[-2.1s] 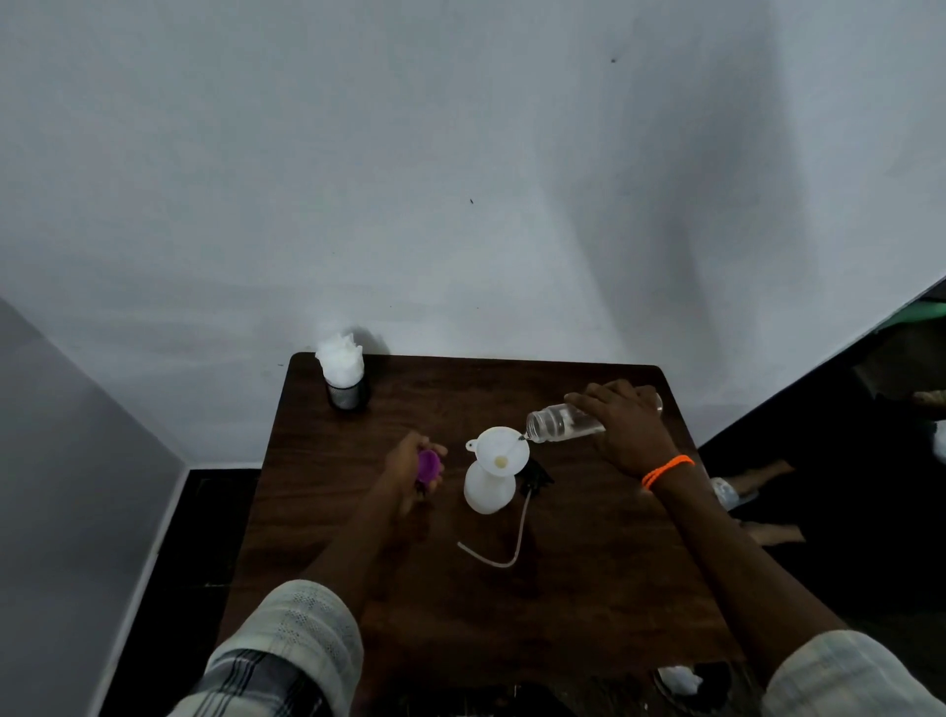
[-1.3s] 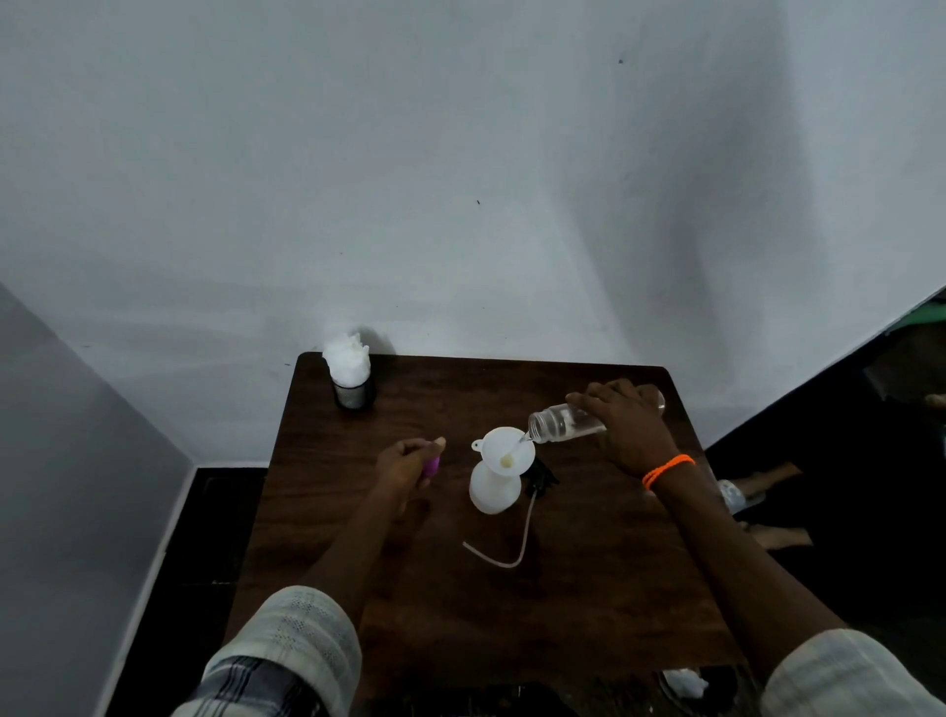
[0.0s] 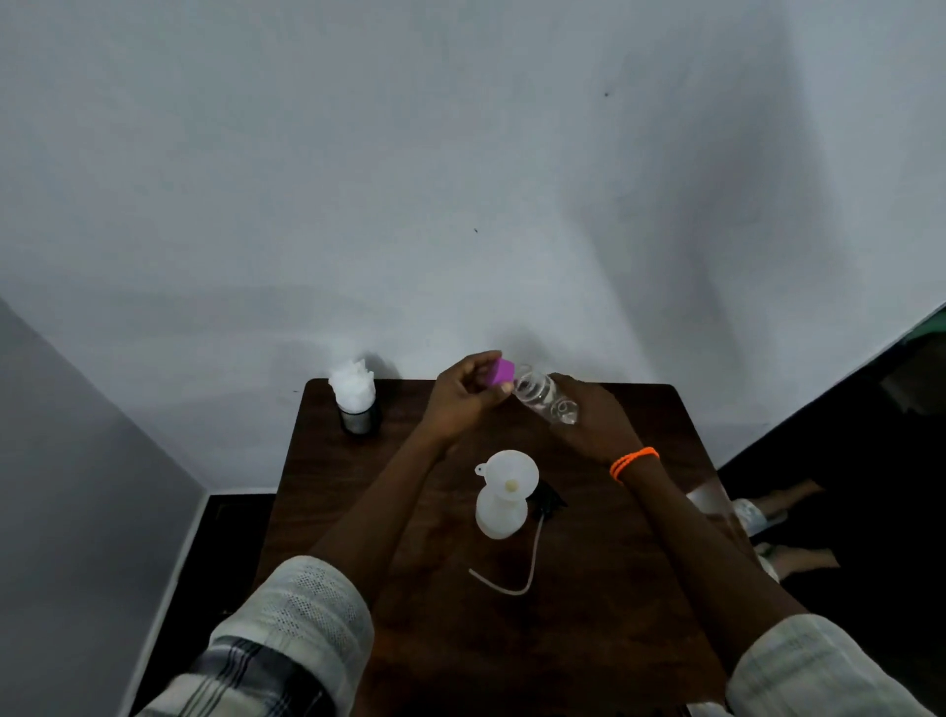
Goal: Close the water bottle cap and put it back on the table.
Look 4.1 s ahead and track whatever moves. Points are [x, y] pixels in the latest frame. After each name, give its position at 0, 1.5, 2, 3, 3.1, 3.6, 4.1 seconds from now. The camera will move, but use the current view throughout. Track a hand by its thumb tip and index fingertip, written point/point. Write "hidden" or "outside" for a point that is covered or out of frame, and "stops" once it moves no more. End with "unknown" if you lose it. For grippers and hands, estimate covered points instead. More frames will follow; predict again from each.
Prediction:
clear water bottle: [553, 402] [511, 387] [513, 389] [520, 386] [521, 386] [519, 380] [507, 381]
purple bottle cap: [501, 373] [494, 318] [493, 321] [497, 319] [506, 318] stops
left hand: [510, 390]/[499, 359] [483, 329]/[484, 311] [483, 332]/[482, 316] [505, 335]/[494, 321] [502, 332]/[497, 313] [516, 325]/[506, 305] [489, 303]/[498, 305]
right hand: [547, 420]/[545, 381] [496, 398]/[504, 349] [496, 400]/[506, 352] [503, 400]/[511, 355] [506, 399]/[512, 354] [503, 393]/[516, 362] [493, 390]/[505, 358]

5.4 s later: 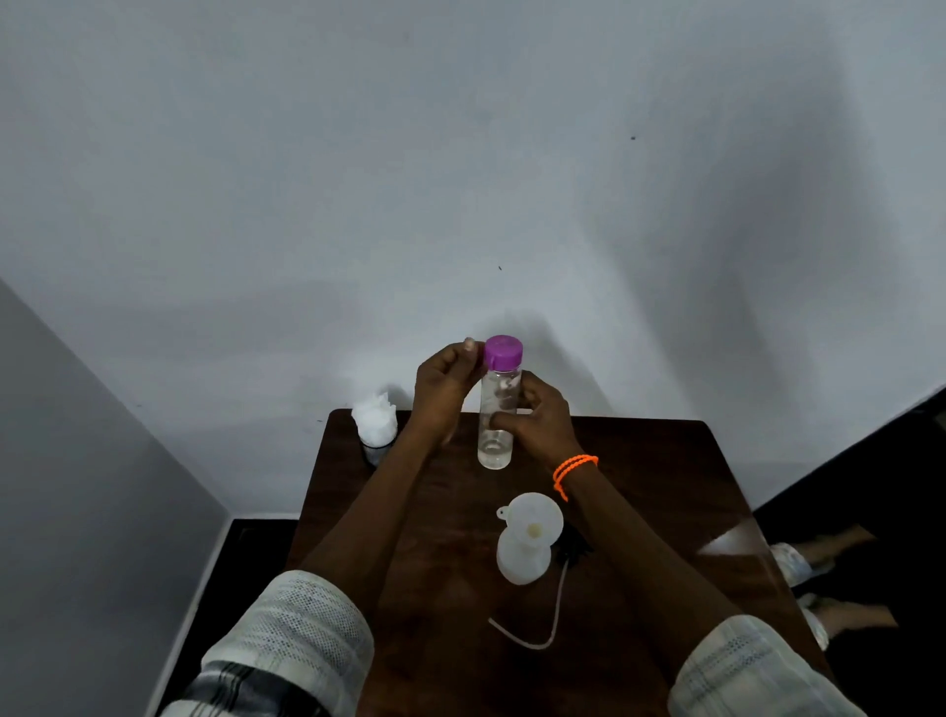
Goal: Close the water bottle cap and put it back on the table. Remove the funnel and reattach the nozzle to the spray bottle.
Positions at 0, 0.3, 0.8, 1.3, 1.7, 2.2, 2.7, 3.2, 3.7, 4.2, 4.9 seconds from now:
clear water bottle: [498, 415] [493, 412] [477, 414] [464, 431] stops
purple bottle cap: [503, 352] [497, 348] [484, 365] [467, 396] stops
white plastic funnel: [534, 519] [534, 519] [534, 519] [534, 519] [534, 519] [534, 519] [533, 519] [536, 521] [545, 506] [533, 470] [511, 467]
left hand: [479, 350]/[488, 352] [486, 346]/[494, 339] [472, 378]/[465, 382] [453, 423]/[457, 419] [454, 421]/[452, 416] [462, 458]/[469, 467] [504, 507]/[506, 516] [500, 521]/[504, 524] [510, 502]/[514, 502] [507, 467]/[509, 470] [498, 483]/[497, 480]
right hand: [491, 421]/[498, 392] [488, 416]/[493, 384] [464, 414]/[478, 392] [450, 421]/[463, 410] [448, 420]/[463, 410] [496, 452]/[508, 433] [552, 496]/[558, 500] [558, 515]/[557, 510] [568, 497]/[564, 495] [560, 492]/[557, 477] [513, 477]/[527, 464]

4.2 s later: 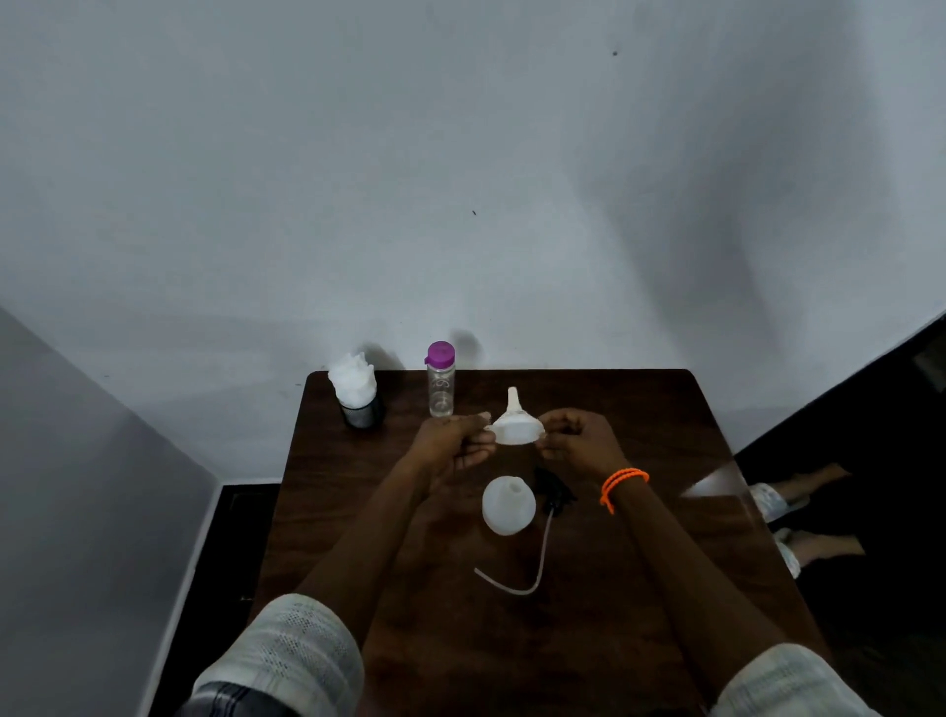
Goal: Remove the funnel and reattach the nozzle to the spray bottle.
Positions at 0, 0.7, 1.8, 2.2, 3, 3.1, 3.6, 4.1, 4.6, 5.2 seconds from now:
white plastic funnel: [514, 424] [495, 422] [496, 408] stops
white spray bottle body: [508, 506] [508, 506] [508, 506] [508, 504] [503, 501] [492, 497] [471, 510] [470, 504] [476, 477] [479, 456]
black spray nozzle with tube: [554, 492] [554, 492] [554, 492] [550, 489] [567, 490] [579, 482] [593, 373] [556, 366] [485, 328] [505, 366]
left hand: [488, 422]/[490, 425] [482, 438]/[481, 436] [481, 465]/[485, 454] [507, 536]/[492, 476] [515, 531]/[494, 474] [505, 528]/[481, 474] [488, 552]/[452, 493] [489, 551]/[452, 484] [496, 513]/[461, 456] [500, 502]/[463, 444]
right hand: [543, 445]/[539, 430] [497, 433]/[511, 418] [547, 453]/[557, 457] [559, 484]/[574, 506] [563, 491]/[582, 491] [572, 476]/[589, 485] [568, 366]/[595, 374] [533, 365]/[562, 367] [466, 346]/[502, 331] [503, 388]/[507, 388]

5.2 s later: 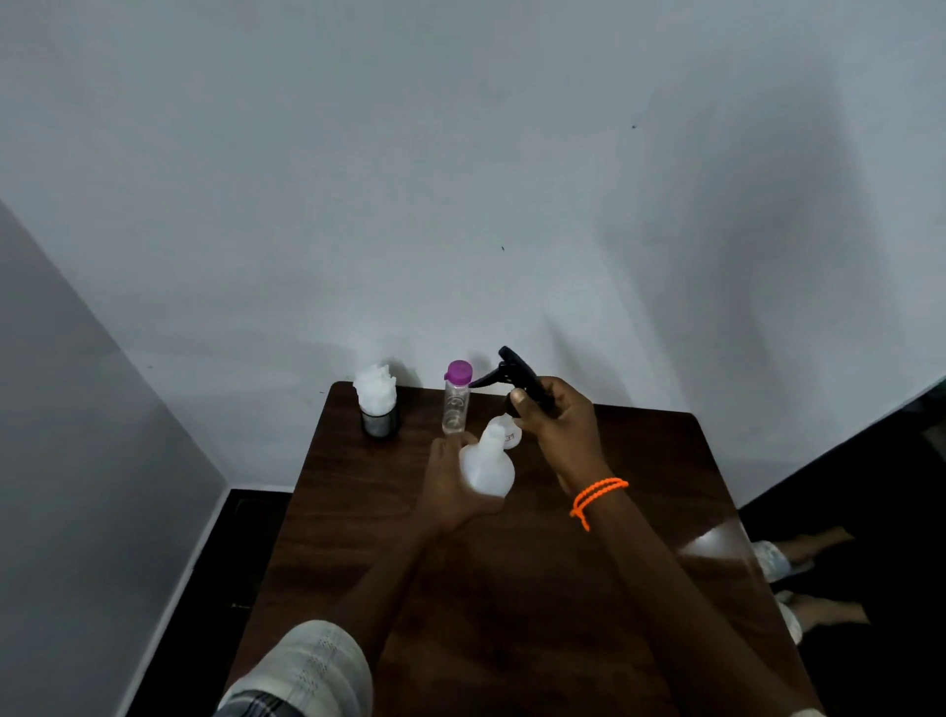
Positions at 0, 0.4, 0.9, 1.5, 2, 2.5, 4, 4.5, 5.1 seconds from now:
white spray bottle body: [488, 464] [496, 457] [489, 461] [484, 461] [482, 455] [482, 457] [475, 452] [463, 457] [440, 602]
black spray nozzle with tube: [520, 380] [513, 395] [496, 403] [485, 407] [482, 399] [477, 398] [476, 389] [460, 394] [419, 502]
left hand: [504, 506]/[475, 450] [513, 498]/[480, 439] [507, 499]/[482, 429] [507, 492]/[461, 430] [500, 487]/[466, 422] [501, 491]/[469, 420] [502, 483]/[464, 428] [493, 493]/[453, 435] [457, 608]/[431, 571]
right hand: [517, 397]/[520, 398] [508, 410]/[519, 411] [490, 429]/[497, 408] [466, 431]/[496, 422] [468, 428]/[490, 417] [472, 431]/[482, 414] [466, 421]/[484, 419] [448, 423]/[468, 417] [385, 508]/[402, 513]

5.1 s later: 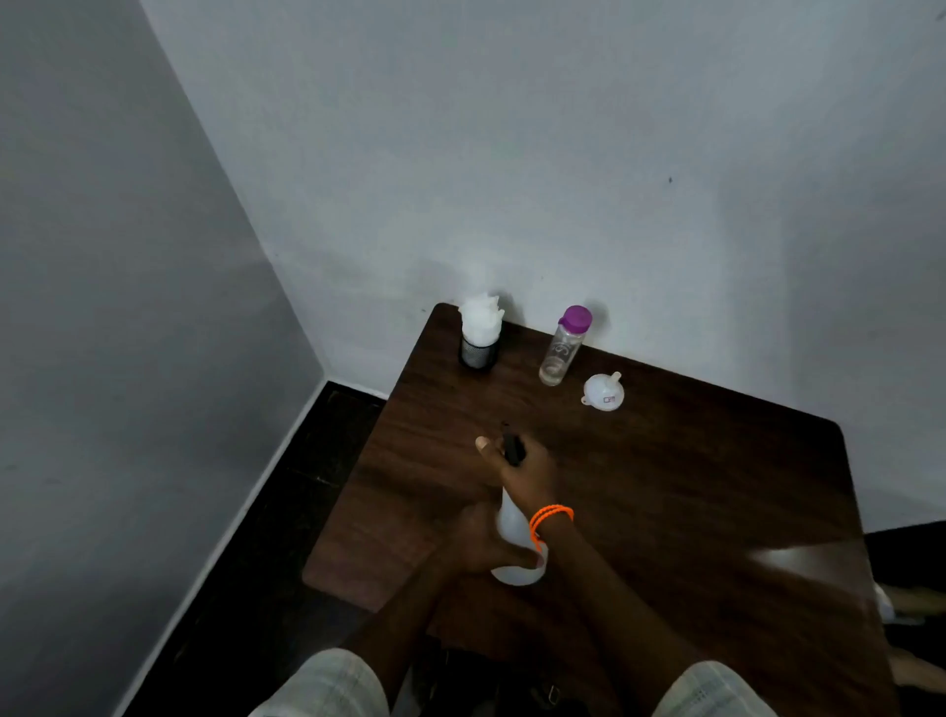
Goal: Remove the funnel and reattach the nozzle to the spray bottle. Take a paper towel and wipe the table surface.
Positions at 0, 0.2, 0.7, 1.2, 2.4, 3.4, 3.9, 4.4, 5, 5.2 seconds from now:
white spray bottle body: [516, 547] [501, 566] [498, 574] [501, 578] [562, 621] [626, 606] [659, 525] [670, 424] [676, 402] [675, 402]
black spray nozzle with tube: [511, 445] [486, 463] [455, 477] [476, 473] [632, 530] [734, 547] [711, 449] [721, 393] [722, 373] [719, 373]
left hand: [534, 559]/[510, 514] [513, 574]/[491, 532] [503, 576]/[479, 548] [526, 575]/[491, 524] [564, 624]/[567, 586] unknown
right hand: [479, 443]/[493, 451] [457, 464]/[474, 479] [427, 488]/[455, 496] [443, 480]/[468, 488] [591, 503]/[598, 542] [681, 511]/[685, 546] [664, 470]/[691, 496] [687, 415]/[700, 408] [695, 393]/[704, 383] [695, 395]/[704, 382]

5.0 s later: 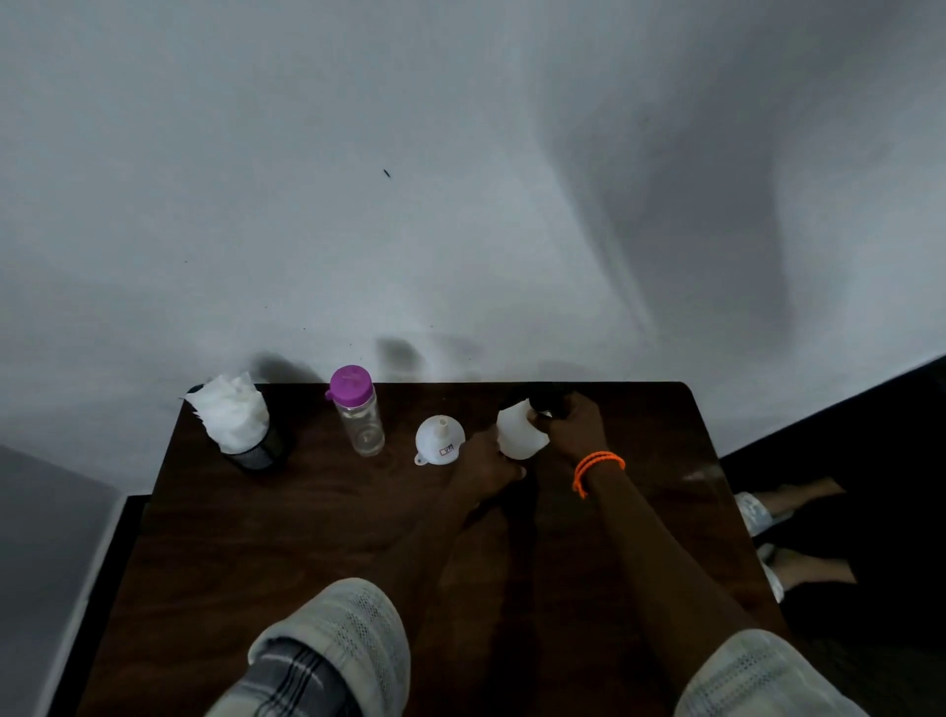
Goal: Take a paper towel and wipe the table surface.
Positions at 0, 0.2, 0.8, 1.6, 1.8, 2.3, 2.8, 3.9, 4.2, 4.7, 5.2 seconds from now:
folded white paper towel: hidden hidden hidden hidden hidden [246, 441] [249, 436] [217, 506] [217, 502] [212, 490] [184, 541]
left hand: [523, 478]/[511, 440] [524, 481]/[511, 441] [317, 505]/[323, 496] [204, 473]/[214, 450] [206, 469]/[208, 447] [220, 467]/[215, 448] [213, 450]/[203, 458] [148, 513]/[123, 501] [181, 557]/[191, 520] [205, 534]/[201, 478] [179, 609]/[160, 536]
right hand: [533, 420]/[541, 402] [534, 422]/[541, 401] [387, 524]/[396, 524] [238, 450]/[244, 443] [239, 445]/[247, 440] [257, 445]/[256, 441] [268, 435]/[264, 434] [255, 503]/[274, 514] [229, 549]/[251, 510] [192, 545]/[226, 491] [175, 614]/[208, 564]

